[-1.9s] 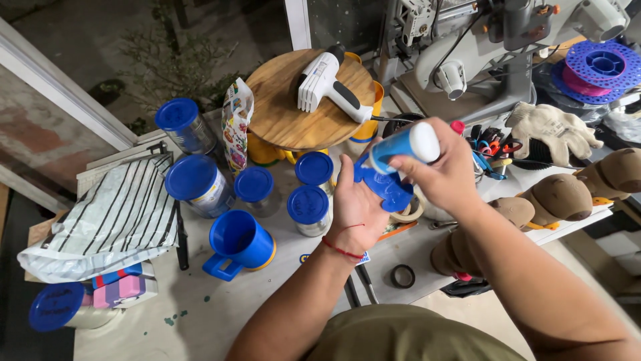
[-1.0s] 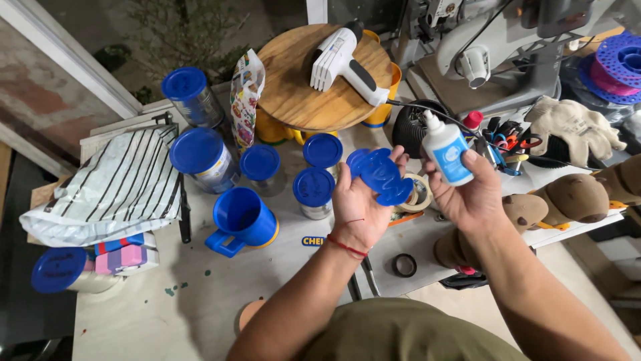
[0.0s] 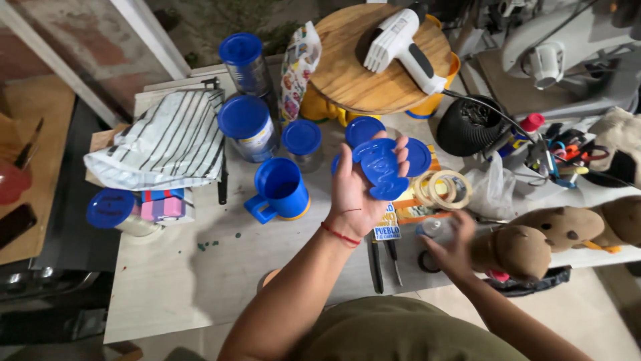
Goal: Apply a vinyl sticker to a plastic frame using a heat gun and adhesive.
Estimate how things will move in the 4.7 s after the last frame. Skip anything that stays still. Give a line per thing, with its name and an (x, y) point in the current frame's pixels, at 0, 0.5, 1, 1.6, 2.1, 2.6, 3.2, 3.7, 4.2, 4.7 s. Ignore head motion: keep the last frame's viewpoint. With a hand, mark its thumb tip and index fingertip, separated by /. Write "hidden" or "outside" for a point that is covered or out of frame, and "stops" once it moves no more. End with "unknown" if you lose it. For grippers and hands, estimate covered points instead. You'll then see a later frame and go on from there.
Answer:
blue CABJ crest emblem: (380, 167) (268, 168) (302, 149) (471, 124) (480, 131) (474, 130) (468, 138) (459, 129) (452, 136) (458, 134)
blue mug with yellow base ring: (281, 189) (315, 171) (364, 145) (445, 120) (447, 125) (453, 123) (448, 126) (456, 126) stops
left hand: (340, 143)/(383, 132) (220, 155)/(260, 134) (260, 125)/(304, 111) (498, 142)/(478, 78) (506, 153)/(485, 90) (503, 160)/(482, 80) (483, 160)/(483, 101) (453, 161)/(447, 102) (448, 163)/(437, 106) (442, 161)/(438, 112)
right hand: (420, 238)/(455, 211) (292, 188)/(291, 182) (368, 116)/(381, 133) (493, 99)/(474, 106) (504, 109)/(490, 116) (483, 125)/(487, 120) (480, 134)/(480, 128) (482, 122)/(484, 121) (477, 128)/(481, 126) (482, 125)/(489, 124)

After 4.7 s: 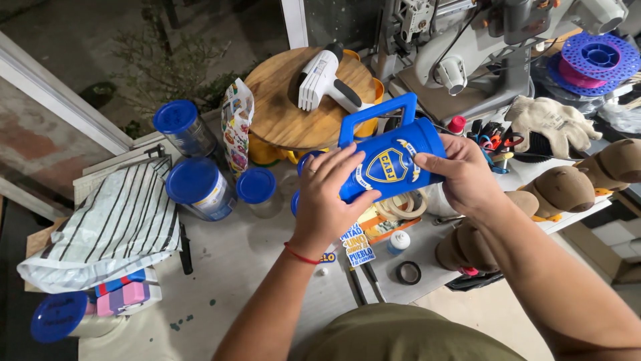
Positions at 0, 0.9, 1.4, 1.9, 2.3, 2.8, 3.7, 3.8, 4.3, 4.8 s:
blue CABJ crest emblem: (387, 165) (403, 163) (402, 166) (406, 167) (403, 170) (405, 168) (400, 145) (402, 147) (397, 151) (389, 149)
blue mug with yellow base ring: (385, 161) (377, 159) (377, 160) (380, 161) (376, 163) (378, 160) (397, 138) (399, 138) (394, 140) (385, 140)
left hand: (382, 190)/(364, 149) (430, 178)/(404, 123) (428, 181)/(403, 128) (429, 182)/(407, 128) (424, 184)/(403, 133) (427, 183)/(406, 130) (398, 186)/(374, 129) (394, 179)/(376, 133) (386, 176)/(369, 135) (407, 194)/(360, 123)
right hand: (402, 156)/(408, 153) (407, 160)/(411, 152) (406, 157)/(409, 152) (408, 156)/(412, 153) (405, 159)/(407, 157) (407, 159)/(409, 156) (412, 138)/(422, 131) (415, 137)/(427, 133) (409, 140)/(418, 132) (398, 136)/(410, 131)

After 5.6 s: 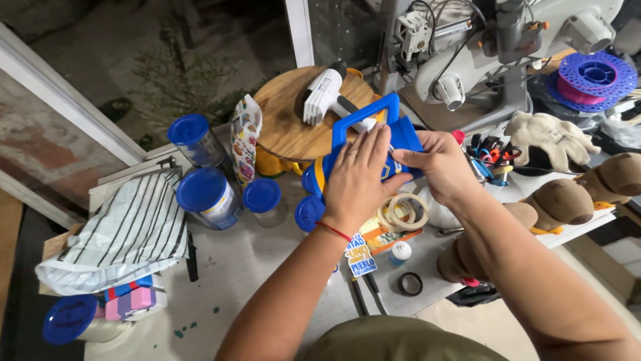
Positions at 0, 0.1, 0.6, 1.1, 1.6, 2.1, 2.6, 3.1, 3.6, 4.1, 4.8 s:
blue CABJ crest emblem: (387, 169) (386, 169) (391, 168) (391, 169) (395, 156) (401, 157) (402, 159) (404, 170) (403, 177) (402, 173) (390, 181)
blue mug with yellow base ring: (371, 157) (369, 158) (373, 158) (373, 158) (389, 151) (394, 151) (395, 152) (382, 156) (378, 165) (379, 164) (375, 176)
left hand: (415, 176)/(387, 125) (414, 175)/(386, 126) (417, 173)/(391, 126) (419, 176)/(391, 127) (405, 181)/(380, 130) (385, 183)/(372, 142) (387, 183)/(372, 145) (432, 184)/(401, 124) (429, 186)/(400, 130) (428, 183)/(397, 130) (370, 144)/(352, 125)
right hand: (389, 155)/(396, 152) (391, 153)/(396, 152) (389, 158)/(401, 155) (385, 155)/(396, 155) (401, 141)/(411, 142) (412, 140)/(420, 138) (414, 139)/(422, 137) (397, 150)/(405, 150) (393, 161)/(400, 158) (396, 169)/(403, 160) (388, 163)/(400, 169)

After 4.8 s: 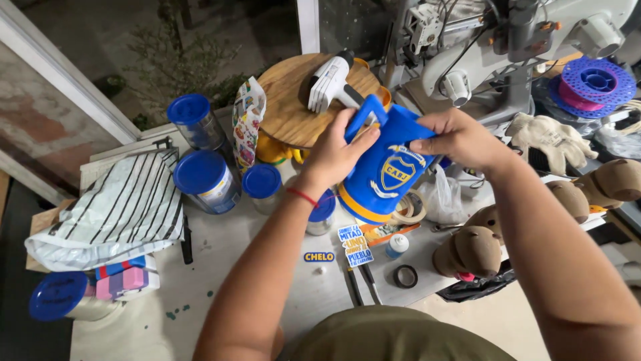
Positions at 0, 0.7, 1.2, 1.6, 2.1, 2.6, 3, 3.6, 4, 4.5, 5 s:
blue CABJ crest emblem: (397, 172) (275, 249) stops
blue mug with yellow base ring: (386, 165) (263, 232) (267, 227) stops
white sticker with blue and yellow lettering: (355, 246) (355, 246) (355, 246) (361, 240) (339, 139) (336, 102) (330, 106) (343, 111) stops
white and black heat gun: (333, 84) (333, 84) (333, 84) (333, 84) (337, 79) (410, 59) (417, 55) (400, 52) (387, 42) (356, 61) (359, 61)
left hand: (383, 132)/(364, 112) (232, 233)/(231, 241) (326, 249)/(325, 240) (360, 262)/(352, 228) (319, 161)/(325, 155) (315, 107)/(317, 106) (308, 112)/(316, 108) (339, 146)/(341, 133) (350, 234)/(352, 231) (363, 249)/(367, 246) (363, 256)/(369, 251)
right hand: (402, 152)/(414, 158) (365, 246)/(364, 241) (380, 215)/(383, 206) (377, 147)/(379, 135) (347, 108)/(359, 91) (408, 98)/(411, 82) (435, 87)/(437, 119) (421, 78)/(421, 91) (402, 67)/(400, 75) (367, 82)/(367, 91) (372, 82)/(373, 88)

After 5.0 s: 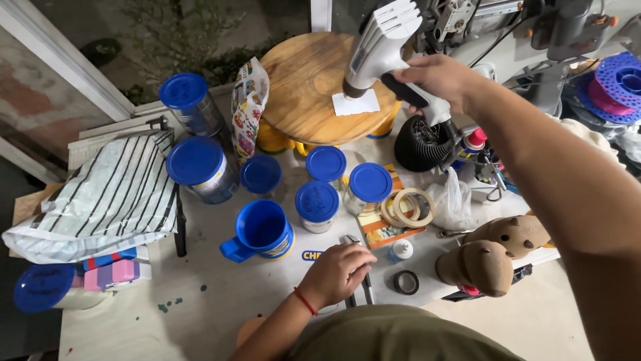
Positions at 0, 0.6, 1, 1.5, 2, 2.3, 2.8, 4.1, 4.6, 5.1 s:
white and black heat gun: (383, 50) (399, 45) (401, 48) (393, 60) (413, 54) (412, 51) (392, 51) (410, 49) (392, 52) (380, 54)
right hand: (393, 75)/(394, 81) (410, 71)/(413, 83) (408, 72)/(407, 82) (405, 85)/(405, 93) (419, 78)/(421, 88) (418, 76)/(422, 85) (401, 74)/(400, 86) (417, 73)/(416, 82) (400, 75)/(403, 83) (388, 77)/(386, 85)

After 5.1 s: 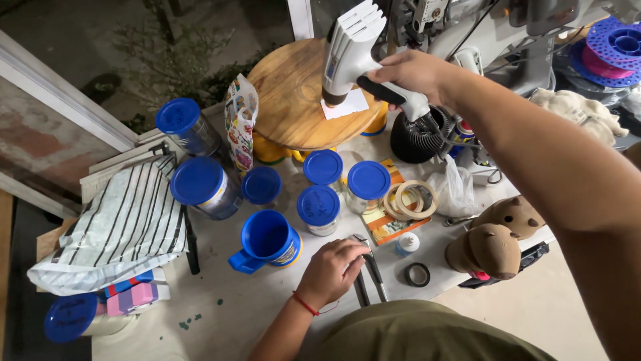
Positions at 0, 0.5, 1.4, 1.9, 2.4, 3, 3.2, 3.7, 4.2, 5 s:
white and black heat gun: (356, 55) (370, 54) (370, 54) (388, 50) (395, 52) (375, 59) (364, 61) (386, 56) (391, 65) (459, 53)
left hand: (362, 259)/(368, 251) (361, 259)/(367, 251) (359, 259)/(365, 252) (360, 260)/(368, 252) (359, 261)/(365, 253) (358, 261)/(364, 253) (362, 261)/(368, 253) (361, 259)/(368, 252) (354, 181)/(356, 174) (335, 107)/(334, 97)
right hand: (367, 76)/(367, 84) (382, 76)/(385, 83) (384, 85)/(385, 94) (398, 79)/(397, 88) (407, 80)/(404, 90) (389, 86)/(387, 97) (380, 90)/(379, 100) (398, 84)/(399, 94) (400, 101)/(400, 106) (463, 102)/(454, 96)

